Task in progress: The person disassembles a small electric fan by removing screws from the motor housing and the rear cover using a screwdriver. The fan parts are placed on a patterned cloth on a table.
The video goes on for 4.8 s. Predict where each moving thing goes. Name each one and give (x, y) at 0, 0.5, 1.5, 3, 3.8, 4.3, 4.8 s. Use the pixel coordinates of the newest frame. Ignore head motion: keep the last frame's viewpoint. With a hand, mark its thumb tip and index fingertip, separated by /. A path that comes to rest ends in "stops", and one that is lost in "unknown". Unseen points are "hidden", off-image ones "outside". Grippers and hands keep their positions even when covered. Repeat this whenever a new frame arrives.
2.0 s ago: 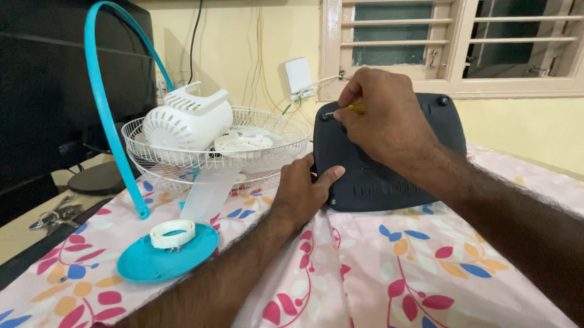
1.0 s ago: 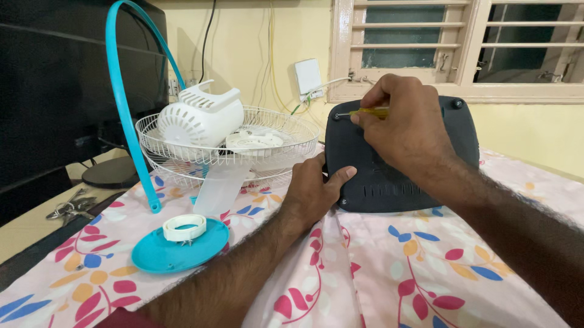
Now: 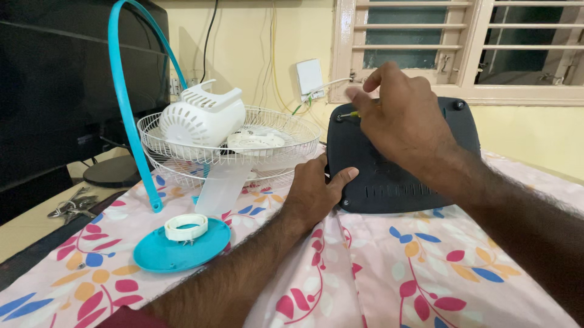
yellow-handled screwdriver: (358, 114) (372, 106) (370, 103) (368, 127) (388, 122) (384, 123) (388, 115)
right hand: (356, 102)/(374, 89) (353, 114)/(366, 92) (344, 122)/(363, 110) (377, 129)/(377, 121) (380, 118)/(386, 121) (368, 123)/(380, 116) (369, 120)/(370, 113)

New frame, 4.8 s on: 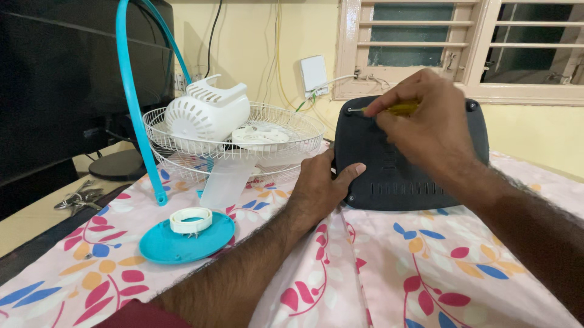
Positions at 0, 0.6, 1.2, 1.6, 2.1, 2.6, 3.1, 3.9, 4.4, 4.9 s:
yellow-handled screwdriver: (394, 109) (393, 113) (537, 120) (535, 121) (536, 120) (537, 118) (535, 111) (530, 103) (526, 103) (521, 94)
right hand: (375, 114)/(376, 108) (390, 118)/(389, 104) (521, 114)/(532, 113) (524, 114)/(523, 118) (525, 111)/(527, 114) (526, 111)/(525, 115) (529, 104)/(540, 100) (550, 98)/(549, 90) (538, 108)/(540, 98) (537, 82)/(535, 80)

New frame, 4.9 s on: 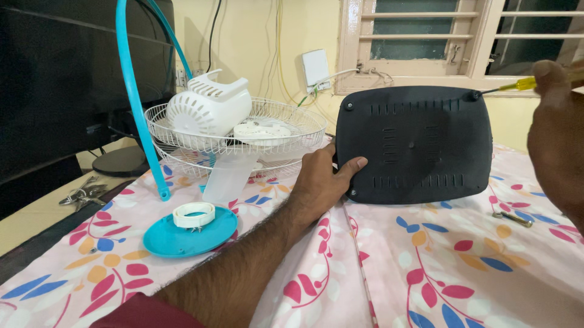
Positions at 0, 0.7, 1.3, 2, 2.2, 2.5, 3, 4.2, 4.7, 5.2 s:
yellow-handled screwdriver: (529, 83) (519, 85) (535, 88) (535, 103) (542, 101) (542, 102) (539, 103) (559, 92) (515, 134) (540, 120)
left hand: (366, 161)/(351, 161) (364, 161)/(350, 156) (365, 161)/(350, 162) (368, 161)/(353, 155) (366, 160)/(351, 163) (367, 160)/(351, 160) (368, 160)/(353, 159) (366, 163)/(351, 163) (359, 156)/(349, 148) (358, 156)/(348, 149)
right hand: (546, 70)/(544, 68) (545, 73)/(539, 55) (524, 92)/(530, 83) (513, 99)/(521, 102) (525, 97)/(532, 96) (519, 100)/(529, 101) (517, 102)/(527, 103) (544, 94)/(548, 88) (497, 121)/(512, 120) (524, 114)/(544, 112)

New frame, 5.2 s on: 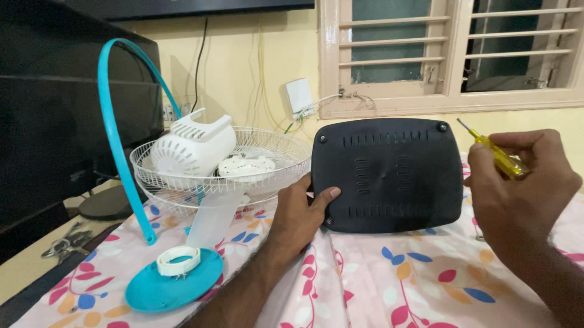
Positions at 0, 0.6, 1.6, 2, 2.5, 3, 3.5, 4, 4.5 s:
yellow-handled screwdriver: (495, 152) (488, 157) (492, 140) (491, 136) (498, 125) (490, 126) (474, 126) (471, 117) (478, 118)
right hand: (480, 147)/(498, 145) (469, 145)/(483, 149) (471, 137)/(484, 133) (461, 122)/(466, 128) (462, 134)/(474, 127) (461, 119)/(483, 128) (490, 119)/(481, 115) (433, 127)/(453, 130) (440, 132)/(446, 120)

